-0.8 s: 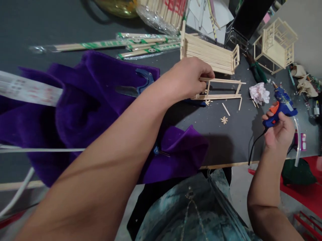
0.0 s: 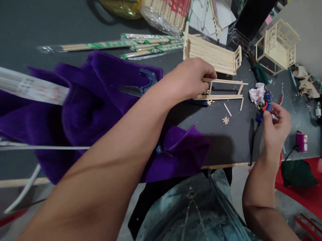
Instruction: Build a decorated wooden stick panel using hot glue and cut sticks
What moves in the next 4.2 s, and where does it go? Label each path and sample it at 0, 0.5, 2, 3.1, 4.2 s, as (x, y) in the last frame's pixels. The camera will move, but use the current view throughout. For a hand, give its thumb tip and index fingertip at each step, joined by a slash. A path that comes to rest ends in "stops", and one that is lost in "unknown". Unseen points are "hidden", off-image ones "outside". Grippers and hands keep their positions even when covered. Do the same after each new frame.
right hand: (265, 112)/(271, 105) (217, 95)/(212, 96) (213, 93)/(209, 95) stops

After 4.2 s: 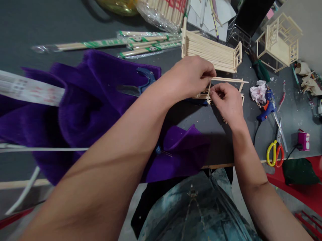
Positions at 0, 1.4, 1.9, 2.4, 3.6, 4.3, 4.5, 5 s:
wooden stick panel with flower decoration: (221, 86) (223, 80) (230, 69) (223, 71) (234, 63) (229, 62) (227, 64) (227, 68)
left hand: (210, 80)/(217, 80) (213, 41)/(215, 66) (224, 62)/(213, 64) (209, 66)/(200, 68) (211, 64)/(199, 65) (214, 57)/(205, 64) (217, 64)/(205, 61) (216, 78)/(214, 61)
right hand: (213, 92)/(209, 95) (244, 83)/(240, 84) (246, 80)/(244, 76) (243, 78)/(241, 69) (272, 77)/(268, 73) (256, 78)/(254, 78) stops

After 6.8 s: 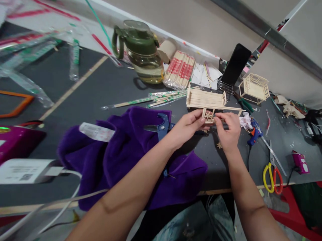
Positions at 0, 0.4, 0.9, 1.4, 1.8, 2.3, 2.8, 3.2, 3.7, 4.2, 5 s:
blue hot glue gun: (255, 133) (255, 133) (255, 133) (255, 133) (257, 130) (267, 131) (267, 131) (275, 129) (234, 122) stops
wooden stick panel with flower decoration: (219, 114) (221, 116) (218, 113) (218, 113) (218, 111) (216, 108) (216, 109) (216, 110) stops
left hand: (212, 118)/(215, 116) (213, 119)/(216, 116) (210, 116)/(208, 115) (211, 116)/(209, 111) (210, 117)/(209, 109) (209, 121)/(208, 107) (209, 121)/(209, 107) (210, 121)/(209, 108) (212, 123)/(212, 110) stops

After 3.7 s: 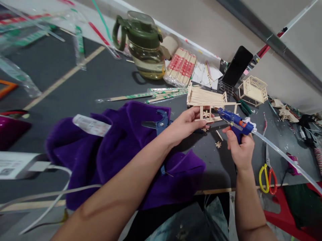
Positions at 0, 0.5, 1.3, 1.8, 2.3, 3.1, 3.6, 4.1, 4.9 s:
blue hot glue gun: (235, 123) (234, 121) (234, 121) (234, 120) (248, 122) (253, 128) stops
right hand: (228, 131)/(225, 131) (226, 129)/(225, 133) (226, 130)/(227, 134) (226, 130)/(227, 134) (246, 129)/(240, 131) (253, 131)/(254, 132) (218, 110)/(215, 114) (214, 113)/(210, 115) (214, 112)/(210, 116)

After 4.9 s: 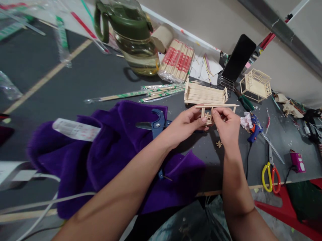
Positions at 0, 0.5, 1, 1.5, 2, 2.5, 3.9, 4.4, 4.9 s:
wooden stick panel with flower decoration: (217, 112) (218, 113) (218, 113) (218, 113) (221, 111) (219, 109) (216, 106) (217, 109) (215, 114)
left hand: (215, 120)/(215, 111) (214, 119)/(214, 111) (214, 119)/(214, 111) (214, 119)/(214, 111) (210, 113)/(210, 107) (207, 109)/(208, 104) (204, 108)/(199, 102) (195, 107)/(197, 92) (182, 101)/(192, 83)
right hand: (214, 110)/(210, 114) (214, 111)/(211, 115) (213, 110)/(210, 114) (214, 110)/(210, 114) (249, 113)/(251, 108) (242, 115)/(240, 113) (238, 114)/(238, 113) (239, 115)/(242, 115) (244, 116)/(244, 119)

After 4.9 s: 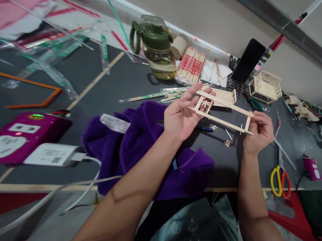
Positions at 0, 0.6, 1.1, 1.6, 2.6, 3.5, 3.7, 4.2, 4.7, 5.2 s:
wooden stick panel with flower decoration: (224, 113) (225, 113) (229, 98) (226, 101) (227, 105) (233, 115) (234, 116) (233, 116) (233, 106) (232, 104)
left hand: (195, 101)/(204, 85) (201, 104)/(204, 84) (206, 97)/(204, 91) (210, 103)/(204, 100) (215, 103)/(215, 103) (225, 112)/(223, 113) (224, 112)/(223, 113) (225, 113)/(224, 114) (218, 106)/(216, 105) (218, 106)/(215, 107)
right hand: (252, 116)/(252, 119) (252, 116)/(252, 119) (250, 114)/(251, 113) (248, 114)/(248, 113) (248, 114)/(246, 112) (232, 115)/(229, 119) (235, 113)/(231, 121) (232, 114)/(228, 118) (248, 117)/(248, 127) (261, 112)/(256, 111)

